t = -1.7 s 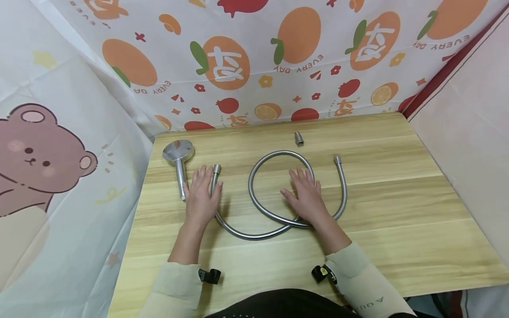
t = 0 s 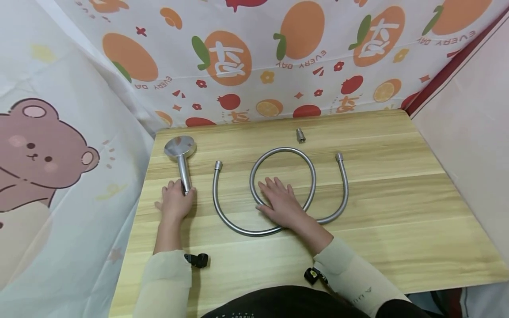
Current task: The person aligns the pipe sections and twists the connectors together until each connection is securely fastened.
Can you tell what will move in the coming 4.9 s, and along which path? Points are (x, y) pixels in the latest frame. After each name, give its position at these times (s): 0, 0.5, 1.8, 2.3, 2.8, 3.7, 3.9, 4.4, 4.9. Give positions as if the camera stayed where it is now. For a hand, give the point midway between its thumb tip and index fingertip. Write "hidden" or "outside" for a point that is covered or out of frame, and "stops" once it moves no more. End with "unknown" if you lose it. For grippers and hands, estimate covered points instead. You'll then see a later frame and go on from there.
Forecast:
chrome handheld shower head: (181, 155) (181, 155) (184, 154) (191, 159) (202, 160) (198, 158) (198, 158) (196, 157) (193, 156)
flexible metal shower hose: (293, 220) (293, 220) (302, 214) (303, 215) (305, 213) (314, 208) (313, 208) (317, 205) (317, 204)
left hand: (175, 187) (175, 182) (176, 173) (183, 181) (189, 187) (191, 190) (194, 188) (193, 184) (191, 184)
right hand: (244, 195) (221, 208) (213, 224) (211, 219) (213, 226) (215, 225) (214, 225) (218, 224) (215, 236)

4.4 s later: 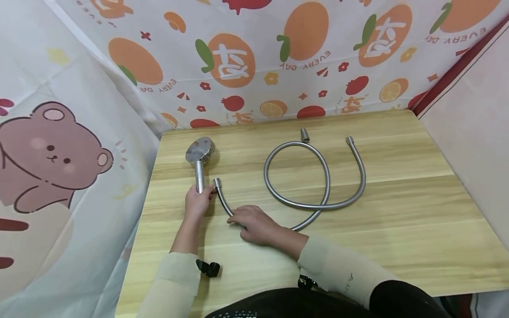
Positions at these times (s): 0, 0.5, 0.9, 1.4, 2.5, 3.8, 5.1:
chrome handheld shower head: (200, 159) (197, 159) (202, 158) (202, 161) (181, 170) (201, 166) (199, 169)
flexible metal shower hose: (321, 208) (321, 207) (321, 207) (328, 209) (336, 207) stops
left hand: (197, 186) (195, 185) (201, 187) (211, 184) (196, 182) (207, 186) (207, 186)
right hand: (222, 226) (219, 238) (212, 228) (215, 209) (210, 217) (209, 216) (210, 212)

